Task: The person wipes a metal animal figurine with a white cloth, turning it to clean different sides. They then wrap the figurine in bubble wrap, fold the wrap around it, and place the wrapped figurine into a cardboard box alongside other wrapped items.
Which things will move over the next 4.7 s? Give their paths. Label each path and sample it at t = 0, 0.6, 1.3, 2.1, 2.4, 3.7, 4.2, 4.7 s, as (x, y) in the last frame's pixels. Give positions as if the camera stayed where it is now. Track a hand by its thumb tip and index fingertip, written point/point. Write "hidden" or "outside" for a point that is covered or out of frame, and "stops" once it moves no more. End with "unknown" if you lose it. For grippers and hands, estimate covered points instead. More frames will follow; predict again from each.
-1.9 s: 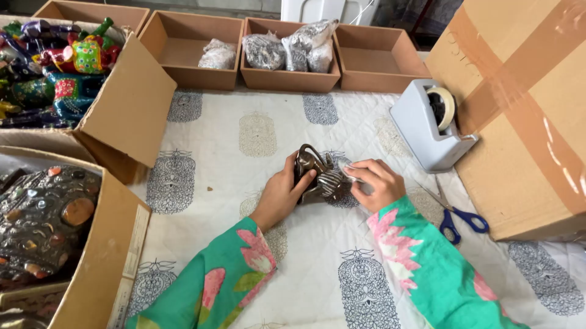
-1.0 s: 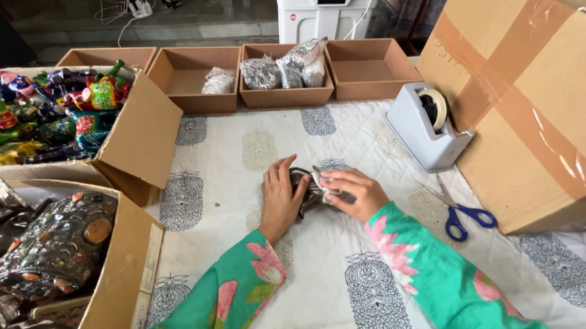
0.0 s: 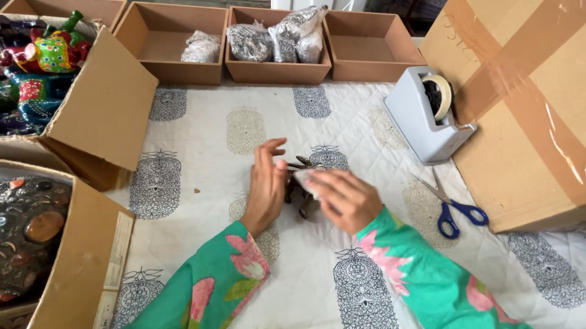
metal lion figurine: (302, 187) (301, 180) (294, 181) (305, 178) stops
small white cloth: (307, 180) (316, 167) (303, 179) (337, 172) (328, 171) (327, 168) (340, 165) (339, 174)
left hand: (281, 158)/(282, 141) (288, 159)/(289, 156) (285, 166)/(287, 160) (286, 167)/(290, 161) (286, 166)/(289, 161) (288, 167)/(290, 161) (310, 179)/(288, 147) (313, 185)/(290, 149)
right hand: (324, 193)/(309, 177) (336, 181)/(320, 170) (321, 194)/(300, 187) (336, 170)/(328, 162) (330, 181)/(325, 172) (328, 179)/(322, 160) (346, 156)/(337, 153) (331, 174)/(329, 163)

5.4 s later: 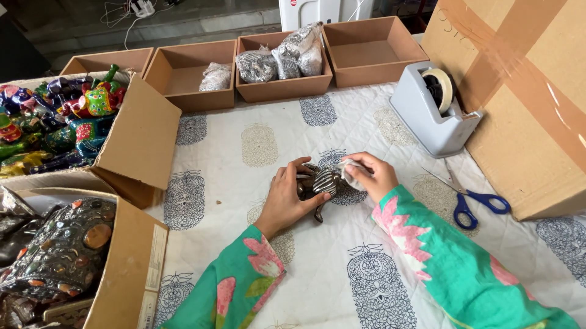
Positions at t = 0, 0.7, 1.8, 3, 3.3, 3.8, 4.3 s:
small white cloth: (353, 173) (351, 173) (353, 172) (351, 166) (342, 165) (360, 156) (353, 161)
left hand: (328, 198)/(306, 160) (332, 200)/(309, 168) (329, 191)/(289, 165) (322, 203)/(308, 182) stops
right hand: (349, 168)/(344, 160) (352, 166)/(345, 160) (342, 175)/(340, 161) (348, 162)/(339, 162) (352, 171)/(345, 156) (359, 156)/(357, 141) (356, 157)/(350, 144)

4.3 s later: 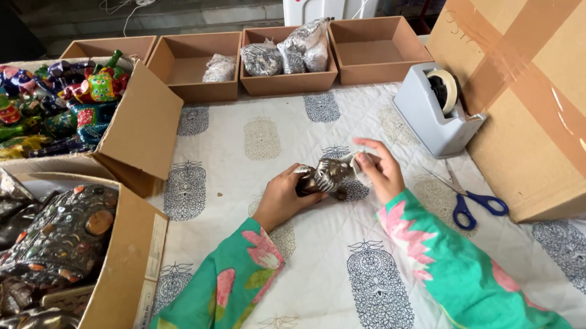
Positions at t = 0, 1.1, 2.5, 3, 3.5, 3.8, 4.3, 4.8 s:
metal lion figurine: (323, 178) (325, 181) (321, 174) (315, 171) (316, 179) (320, 179) (320, 177) (315, 169)
small white cloth: (357, 161) (351, 169) (352, 175) (343, 180) (357, 172) (352, 185) (350, 190) (339, 185)
left hand: (325, 196)/(313, 178) (329, 201)/(310, 187) (326, 188)/(312, 161) (324, 187)/(304, 155) (324, 199)/(313, 159) (324, 198)/(314, 160) (325, 196)/(314, 158) (321, 187)/(306, 151)
right hand: (361, 157)/(355, 143) (360, 161)/(349, 148) (345, 171)/(340, 161) (345, 172)/(345, 164) (355, 182)/(348, 165) (349, 192)/(345, 182) (350, 192)/(349, 183) (344, 188)/(343, 176)

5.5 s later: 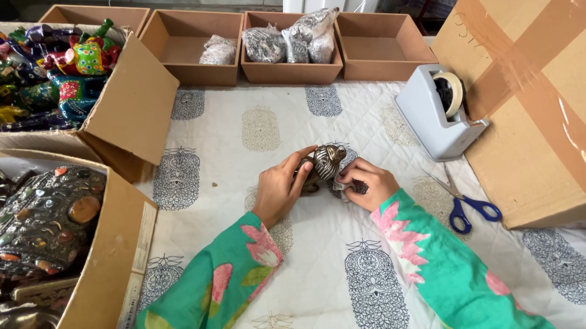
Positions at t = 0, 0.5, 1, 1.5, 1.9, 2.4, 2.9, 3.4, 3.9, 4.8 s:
metal lion figurine: (321, 164) (319, 165) (322, 166) (331, 167) (329, 162) (321, 167) (326, 175) (321, 168) (335, 147) (335, 156)
small white cloth: (343, 185) (343, 177) (348, 168) (345, 165) (352, 171) (344, 172) (355, 158) (339, 163) (347, 157) (354, 157)
left hand: (308, 163)/(313, 147) (317, 170)/(311, 149) (328, 186)/(314, 150) (327, 175)/(334, 126) (331, 168)/(356, 141) (327, 169)/(335, 138) (339, 162)/(314, 142) (340, 152)/(305, 145) (320, 156)/(330, 137) (337, 148)/(316, 138)
right hand: (347, 189)/(346, 181) (344, 181)/(340, 169) (357, 175)/(351, 171) (359, 182)/(349, 175) (367, 175)/(359, 164) (352, 180)/(343, 169) (368, 167)/(358, 155) (347, 178)/(335, 174) (360, 170)/(347, 163) (372, 159)/(360, 147)

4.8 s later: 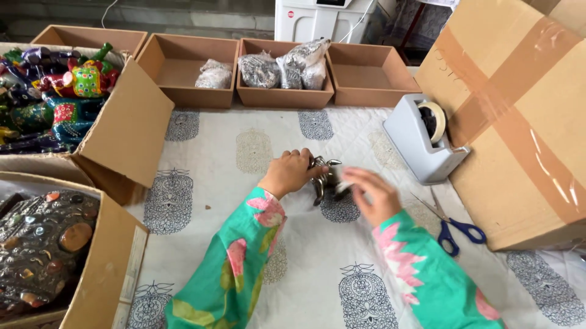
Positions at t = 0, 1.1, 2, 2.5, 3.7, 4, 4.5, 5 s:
small white cloth: (343, 180) (340, 184) (336, 181) (335, 187) (340, 176) (348, 184) (344, 188) (335, 190)
left hand: (326, 170)/(305, 159) (324, 186)/(318, 156) (330, 170)/(321, 154) (333, 170)/(327, 153) (329, 168)/(329, 155) (329, 168)/(329, 154) (335, 166)/(331, 156) (330, 166)/(326, 156)
right hand: (361, 183)/(350, 171) (348, 196)/(338, 187) (342, 197)/(332, 188) (337, 200)/(331, 187) (347, 189)/(340, 182) (348, 194)/(346, 189) (341, 194)/(338, 187) (344, 202)/(335, 198)

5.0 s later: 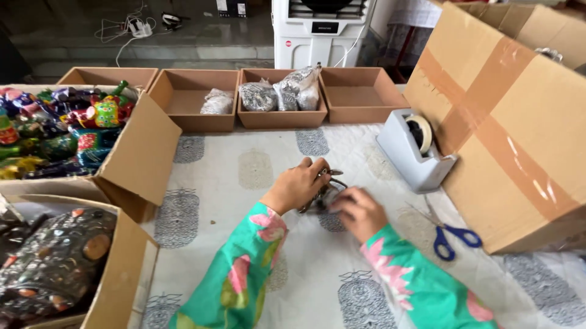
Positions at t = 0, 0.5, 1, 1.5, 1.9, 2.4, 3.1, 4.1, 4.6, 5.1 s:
small white cloth: (333, 200) (344, 198) (351, 191) (344, 185) (347, 190) (350, 194) (347, 188) (341, 194) (342, 190) (346, 204)
left hand: (328, 177)/(323, 169) (329, 183)/(326, 174) (329, 188)/(331, 175) (333, 183)/(334, 173) (328, 180)/(333, 171) (324, 173)/(330, 169) (318, 165)/(320, 160) (329, 178)/(330, 168) (328, 176)/(331, 167) (334, 186)/(330, 173)
right hand: (343, 211)/(333, 207) (349, 207)/(340, 200) (366, 188)/(351, 185) (344, 193)/(350, 190) (349, 194)/(353, 189) (352, 196)/(347, 188) (353, 206)/(343, 194) (343, 203)/(338, 192) (347, 201)/(345, 192) (349, 211)/(348, 204)

